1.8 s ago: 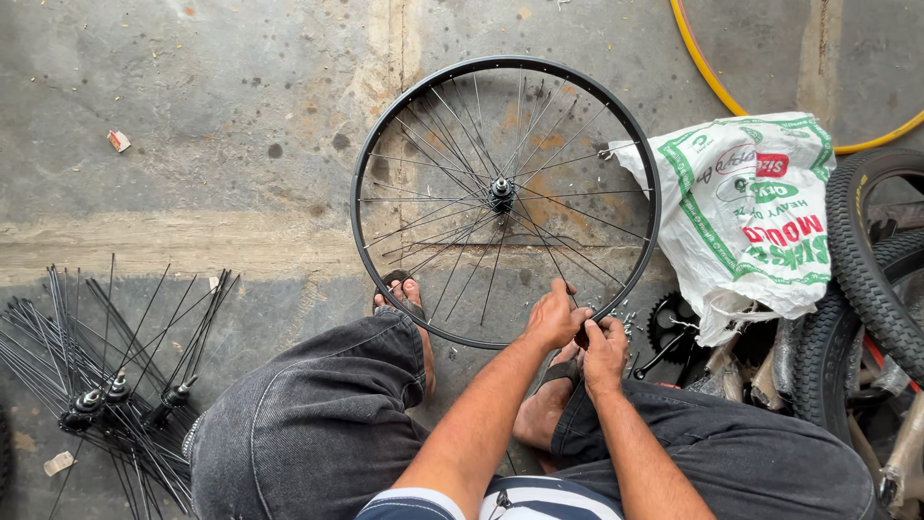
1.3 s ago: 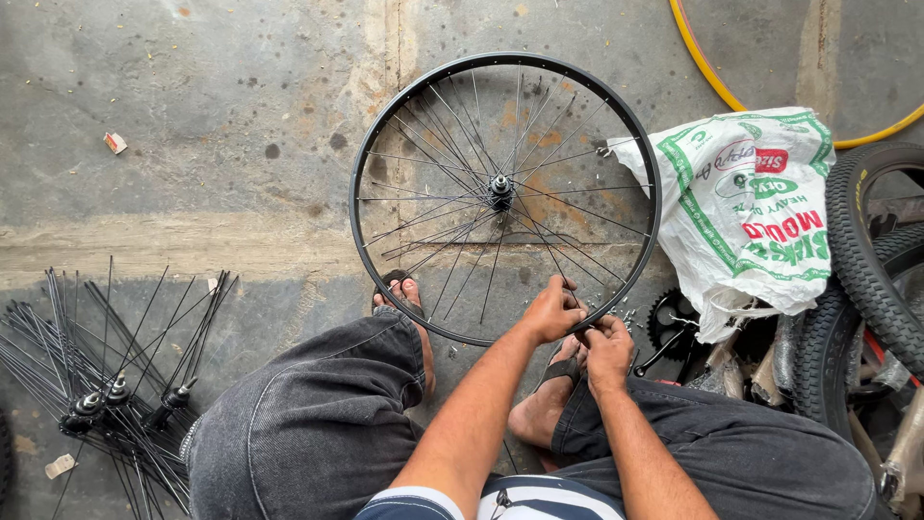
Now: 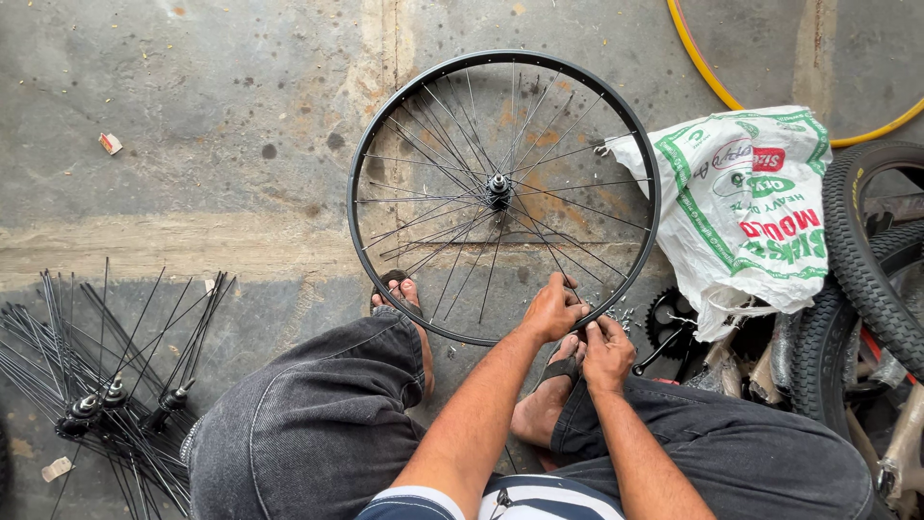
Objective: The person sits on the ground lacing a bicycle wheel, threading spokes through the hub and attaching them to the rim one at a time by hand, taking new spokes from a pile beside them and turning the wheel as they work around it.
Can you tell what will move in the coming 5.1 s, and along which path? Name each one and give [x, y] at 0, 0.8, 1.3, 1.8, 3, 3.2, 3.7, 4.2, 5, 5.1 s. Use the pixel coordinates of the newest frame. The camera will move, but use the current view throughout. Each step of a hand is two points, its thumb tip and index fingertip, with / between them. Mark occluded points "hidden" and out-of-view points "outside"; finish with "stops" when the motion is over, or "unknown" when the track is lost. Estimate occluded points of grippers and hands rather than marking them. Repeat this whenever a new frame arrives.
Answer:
black spoked bicycle wheel: [500, 194] [500, 194] [499, 193] [501, 195] [493, 183] [493, 183] [498, 179] [504, 182] [518, 206] [521, 203]
left hand: [585, 310]/[570, 285] [586, 310]/[570, 286] [585, 309]/[568, 287] [586, 310]/[567, 286] [479, 217]/[469, 212] [475, 221]/[464, 222] [486, 214]/[480, 222] [494, 210]/[478, 210] [575, 243]/[574, 255] [579, 267]/[557, 261]
right hand: [588, 316]/[592, 308] [587, 317]/[589, 311] [593, 317]/[590, 310] [597, 314]/[594, 310] [482, 187]/[472, 188] [478, 181]/[471, 182] [516, 258]/[518, 259] [560, 266]/[563, 267] [564, 300]/[562, 285] [566, 315]/[569, 298]

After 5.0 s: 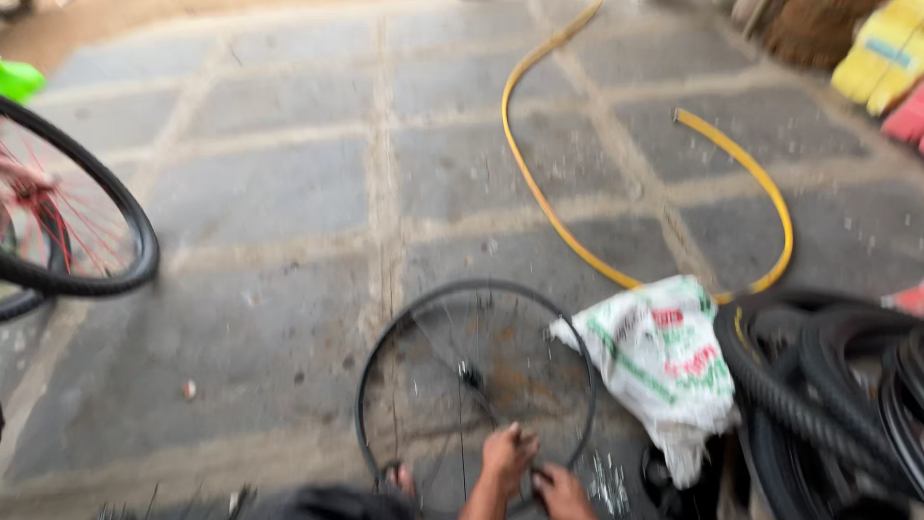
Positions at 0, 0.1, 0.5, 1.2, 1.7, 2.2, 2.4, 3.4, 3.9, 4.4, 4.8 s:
left hand: [522, 409]/[527, 422] [533, 431]/[520, 433] [546, 486]/[539, 493] [569, 460]/[567, 462] [578, 442]/[579, 447] [576, 443]/[577, 451] [575, 442]/[577, 451] [575, 448]/[577, 456] stops
right hand: [527, 465]/[527, 454] [534, 481]/[537, 465] [565, 475]/[570, 462] [599, 446]/[603, 448] [607, 464]/[608, 457] [588, 458]/[597, 445] [587, 455]/[593, 443] [582, 460]/[583, 451] [579, 463]/[582, 456] [595, 455]/[599, 449] [561, 442]/[564, 442]

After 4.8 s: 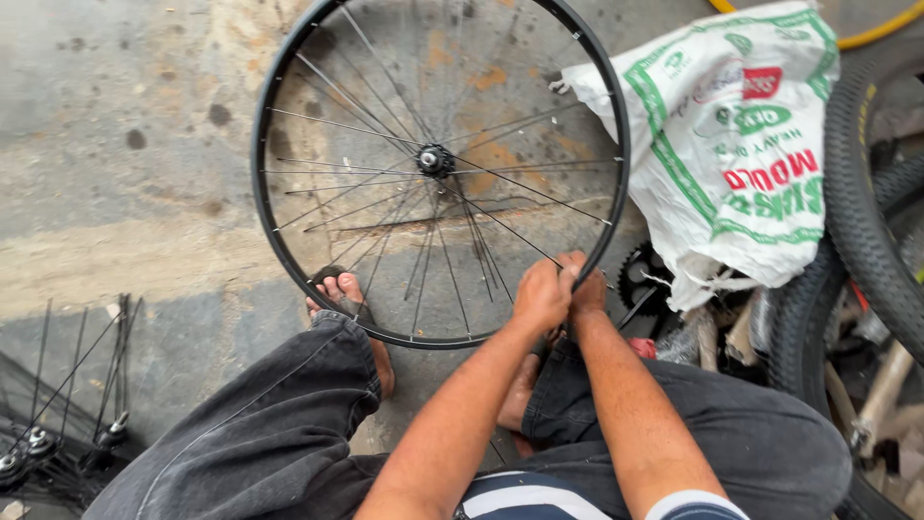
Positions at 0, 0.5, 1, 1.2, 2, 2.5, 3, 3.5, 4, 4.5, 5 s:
left hand: [573, 269]/[562, 269] [573, 268]/[564, 271] [571, 272]/[560, 276] [573, 271]/[565, 270] [573, 272]/[561, 277] [524, 260]/[485, 247] [538, 296]/[531, 291] [560, 274]/[551, 269] [558, 275]/[550, 272] [565, 277]/[544, 263] [562, 277]/[545, 256]
right hand: [552, 256]/[554, 252] [592, 263]/[595, 260] [598, 275]/[592, 274] [599, 272]/[594, 272] [598, 271]/[593, 274] [595, 277]/[589, 279] [604, 284]/[601, 282] [572, 301]/[579, 291] [563, 298]/[578, 291] [561, 293]/[566, 282] [564, 289]/[567, 278]

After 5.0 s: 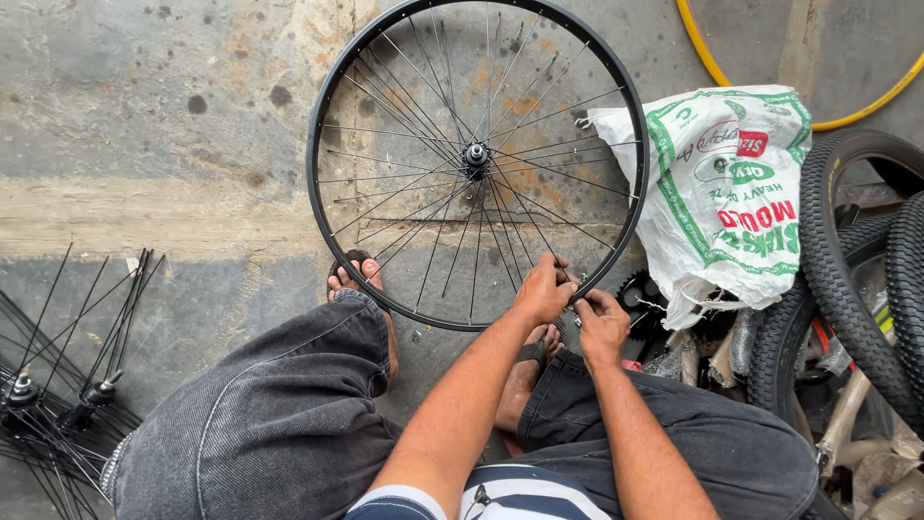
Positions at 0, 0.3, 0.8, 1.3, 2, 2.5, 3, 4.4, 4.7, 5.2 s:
black spoked bicycle wheel: [476, 162] [477, 161] [476, 161] [474, 162] [475, 161] [480, 161] [529, 200] [508, 301] [515, 287] [529, 210]
left hand: [575, 285]/[561, 265] [572, 285]/[558, 264] [569, 284]/[554, 264] [569, 284]/[553, 264] [575, 283]/[557, 261] [575, 280]/[547, 265] [634, 257]/[624, 254] [653, 344]/[548, 243] [637, 349]/[559, 245] [480, 306]/[493, 272]
right hand: [576, 295]/[579, 287] [572, 295]/[579, 283] [564, 298]/[578, 284] [564, 300]/[578, 284] [565, 300]/[579, 285] [567, 300]/[579, 284] [639, 335]/[654, 315] [474, 315]/[455, 301] [521, 308]/[517, 262] [511, 280]/[517, 275]

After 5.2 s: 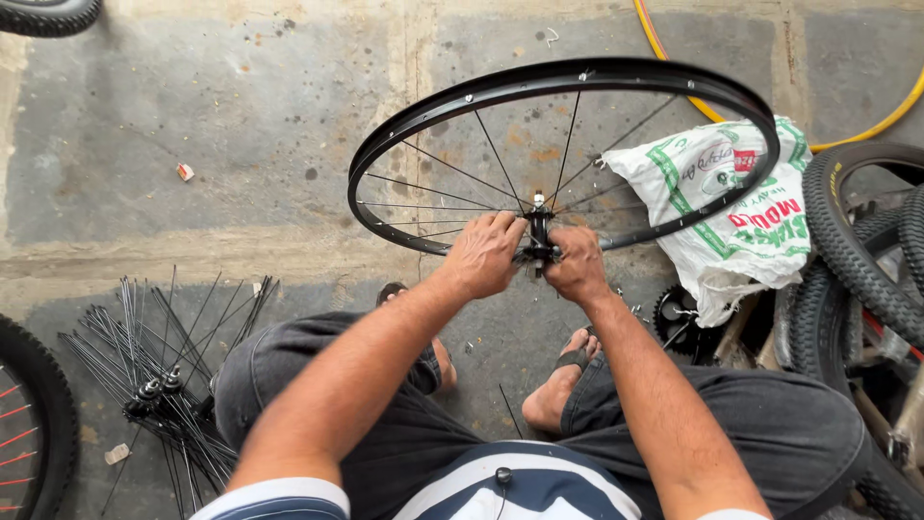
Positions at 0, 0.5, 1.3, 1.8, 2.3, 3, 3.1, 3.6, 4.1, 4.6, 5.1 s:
black spoked bicycle wheel: [549, 188] [554, 167] [511, 172] [508, 171] [504, 174] [502, 171] [503, 172] [501, 173] [502, 175] [504, 182] [507, 184]
left hand: [517, 259]/[524, 230] [534, 232]/[535, 204] [514, 180]/[525, 177] [506, 166]/[510, 167] [518, 211]/[490, 203] [510, 214]/[492, 193] [507, 217]/[494, 196] [505, 210]/[498, 205] [500, 205]/[486, 190] [541, 228]/[536, 237] [547, 231]/[533, 236]
right hand: [544, 254]/[548, 248] [552, 237]/[556, 226] [596, 242]/[598, 233] [549, 264]/[552, 272] [508, 268]/[511, 277] [513, 200]/[514, 190] [508, 204]/[508, 197] [509, 222]/[517, 208] [525, 238]/[529, 230] [575, 278]/[586, 275] [598, 264]/[598, 268]

